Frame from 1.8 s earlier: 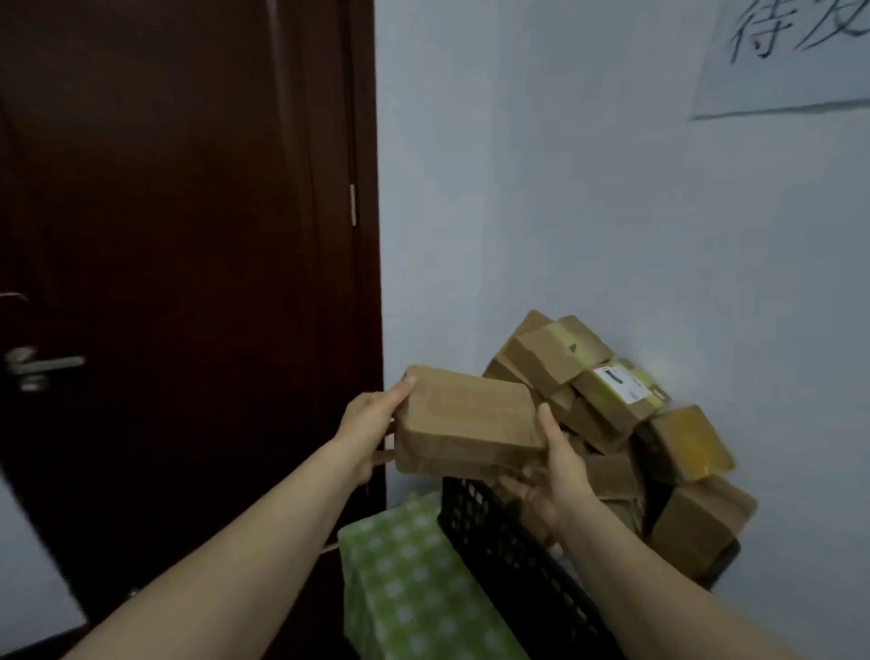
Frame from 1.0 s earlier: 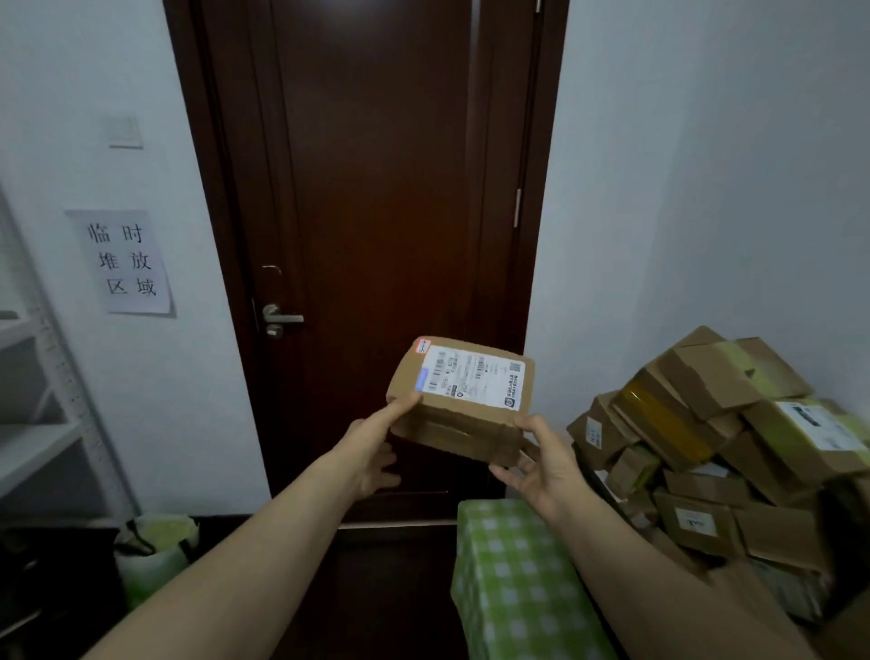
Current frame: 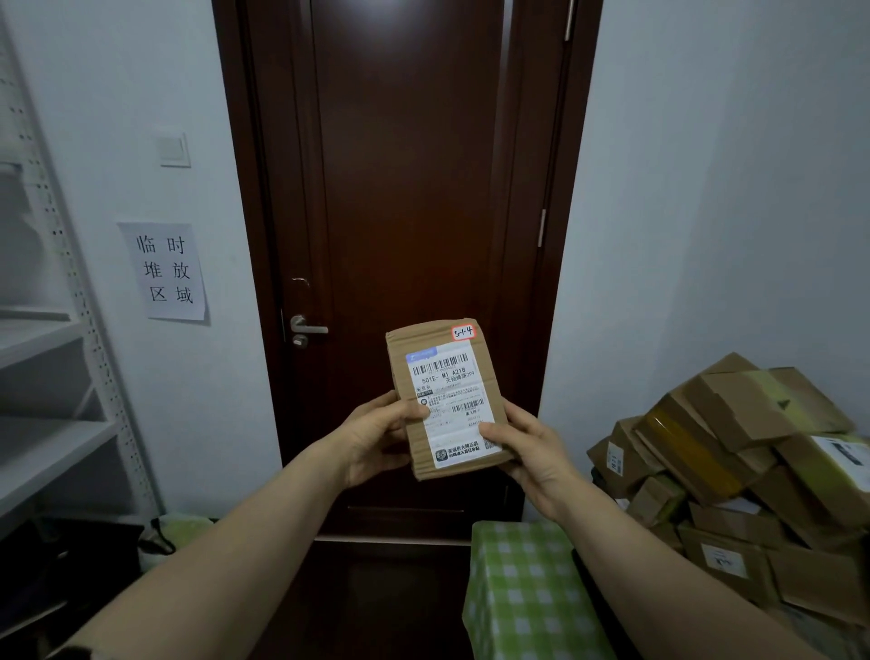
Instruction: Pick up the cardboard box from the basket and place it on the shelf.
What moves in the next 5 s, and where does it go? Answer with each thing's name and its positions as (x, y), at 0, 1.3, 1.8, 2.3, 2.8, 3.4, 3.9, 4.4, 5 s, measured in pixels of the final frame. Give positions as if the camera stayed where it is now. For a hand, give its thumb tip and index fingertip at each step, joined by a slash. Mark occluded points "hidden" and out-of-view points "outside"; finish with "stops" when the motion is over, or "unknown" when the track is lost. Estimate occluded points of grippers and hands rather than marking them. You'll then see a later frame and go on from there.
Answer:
small brown box with blue-marked label (3-1-4): (447, 397) outside hidden hidden hidden hidden hidden hidden hidden
left hand: (429, 416)/(432, 397) outside unknown
right hand: (476, 432)/(478, 398) outside outside unknown

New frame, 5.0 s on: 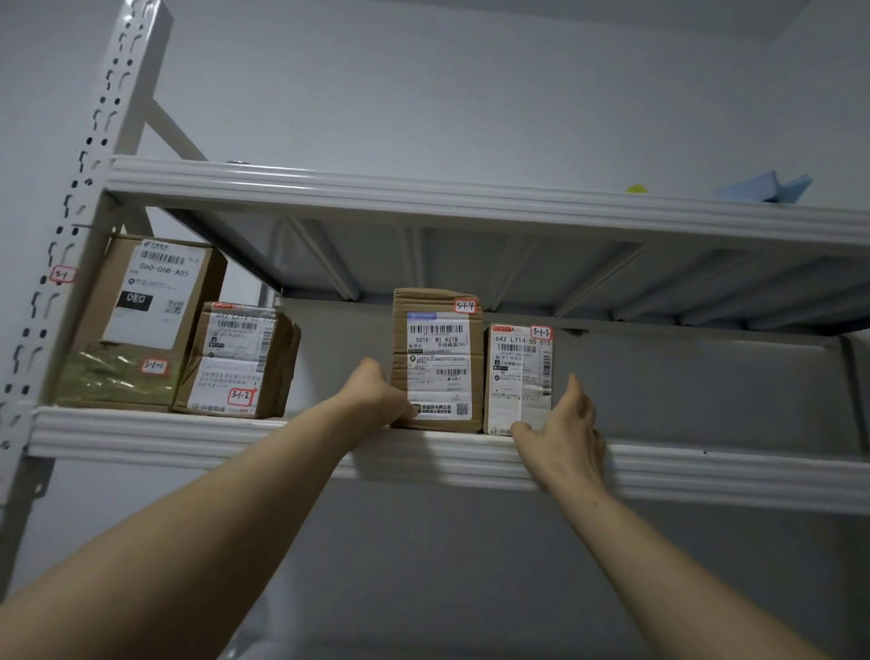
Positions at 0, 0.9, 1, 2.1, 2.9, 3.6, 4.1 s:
left hand: (410, 416)/(387, 386) outside unknown

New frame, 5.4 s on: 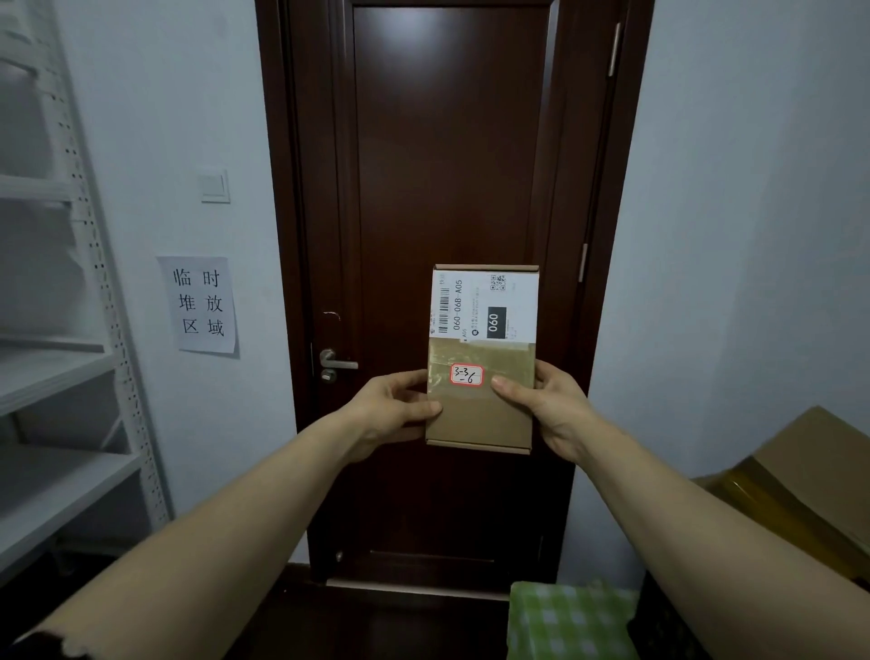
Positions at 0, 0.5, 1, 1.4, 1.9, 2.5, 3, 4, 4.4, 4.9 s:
flat brown box with 060 label (3-3-6): (481, 358) (458, 355) (276, 373) outside outside outside outside outside outside outside
left hand: (441, 409)/(434, 374) (419, 400)/(412, 368) (244, 430)/(235, 417) outside outside outside outside outside outside outside
right hand: (490, 382)/(497, 361) (466, 380)/(471, 357) (313, 401)/(315, 371) (56, 593)/(63, 532) outside outside outside outside outside outside

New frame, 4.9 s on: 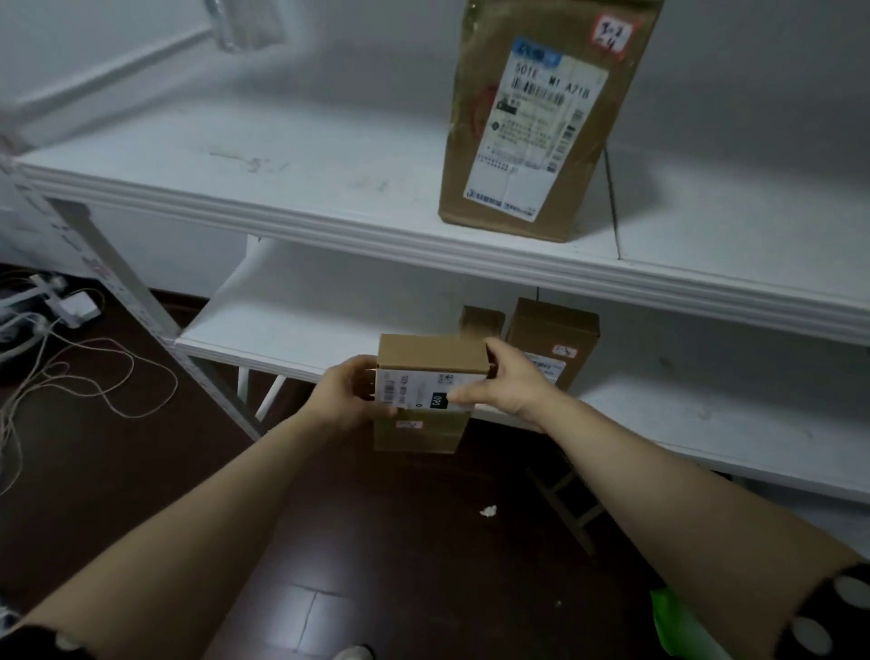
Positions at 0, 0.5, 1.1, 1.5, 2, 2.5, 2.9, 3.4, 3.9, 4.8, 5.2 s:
flat brown box with 060 label (3-3-6): (428, 392) (404, 336) (422, 341) (425, 335) stops
left hand: (393, 416)/(389, 372) (368, 339)/(370, 315) (394, 344)/(391, 321) (397, 337)/(393, 317) (396, 347)/(382, 317) (385, 387)/(386, 358) (473, 498)/(498, 454) unknown
right hand: (449, 400)/(461, 349) (408, 331)/(418, 290) (422, 331)/(424, 289) (427, 323)/(428, 282) (428, 338)/(430, 274) (421, 391)/(438, 319) (501, 549)/(549, 531) unknown

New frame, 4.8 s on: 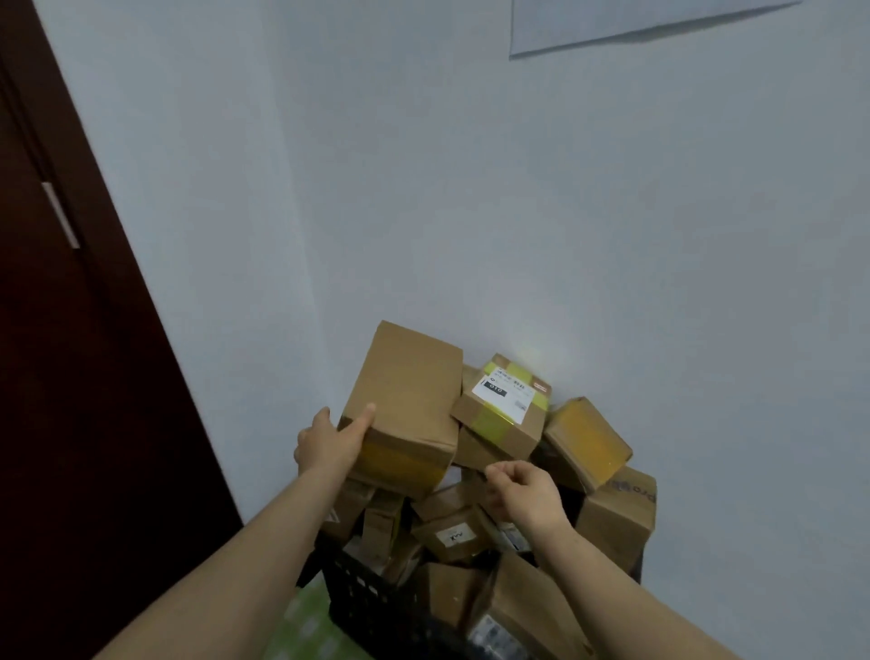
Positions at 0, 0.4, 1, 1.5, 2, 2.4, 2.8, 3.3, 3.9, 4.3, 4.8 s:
large brown box with yellow tape (3-1-3): (404, 406) (401, 392) (369, 343) (318, 324) (267, 329) (190, 319) (228, 347) (223, 328) outside hidden hidden
left hand: (370, 401)/(325, 407) (362, 400)/(338, 403) (291, 397)/(297, 397) (222, 420)/(238, 410) (301, 249)/(200, 336) (231, 269)/(183, 341) (174, 385)/(123, 322) (168, 367)/(137, 305) outside unknown
right hand: (487, 467)/(484, 476) (442, 441)/(445, 447) (400, 382)/(429, 408) (382, 391)/(392, 354) (307, 465)/(354, 288) (292, 481)/(267, 330) (361, 281)/(363, 277) (343, 309)/(340, 318) (92, 509)/(91, 462) unknown

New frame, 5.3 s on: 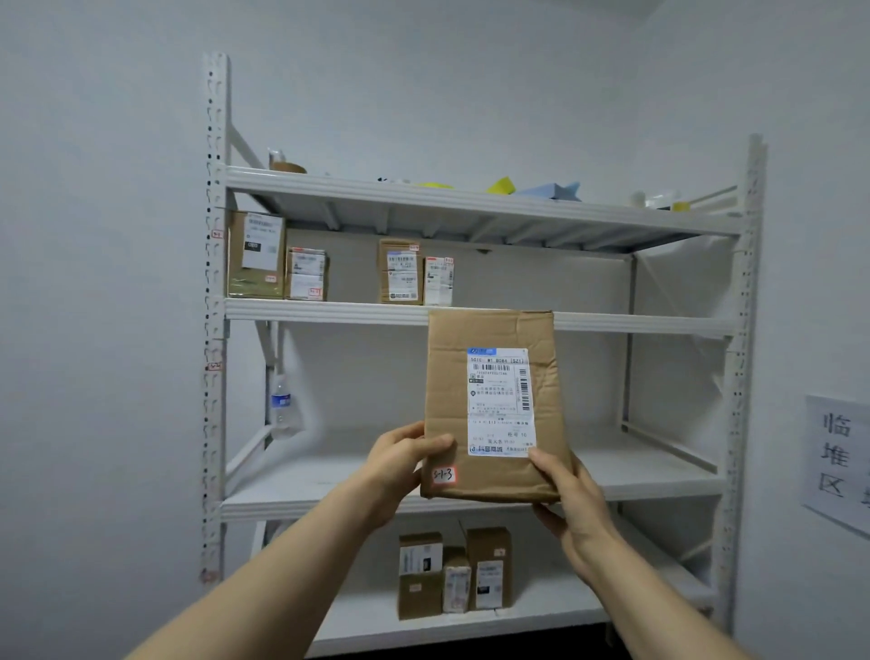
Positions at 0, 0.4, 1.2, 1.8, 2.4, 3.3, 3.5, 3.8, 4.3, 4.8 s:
small brown box with blue-marked label (3-1-4): (400, 272) (400, 272) (400, 272) (400, 272) (400, 272) (400, 272) (400, 272) (400, 273) (419, 274) (430, 276)
small box with red-topped white label (3-1-5): (438, 280) (438, 280) (438, 280) (438, 280) (443, 283) (462, 283) stops
large brown box with yellow tape (3-1-3): (493, 406) (490, 409) (471, 338) (354, 272) (368, 271) (342, 286) (342, 284) (335, 280) (333, 275) (348, 262)
left hand: (452, 443)/(456, 430) (443, 441)/(450, 436) (446, 366)/(414, 348) (343, 302)/(319, 278) (361, 292)/(342, 279) (330, 309)/(325, 312) (329, 306)/(324, 309) (320, 303)/(314, 306) (319, 300)/(310, 299) (332, 285)/(328, 286)
right hand: (528, 450)/(537, 435) (524, 450)/(530, 436) (491, 382)/(489, 377) (414, 310)/(420, 296) (424, 301)/(458, 278) (444, 296)/(485, 278) (425, 286)/(458, 260) (375, 286)/(422, 255) (393, 282)/(436, 257) (410, 261)/(432, 251)

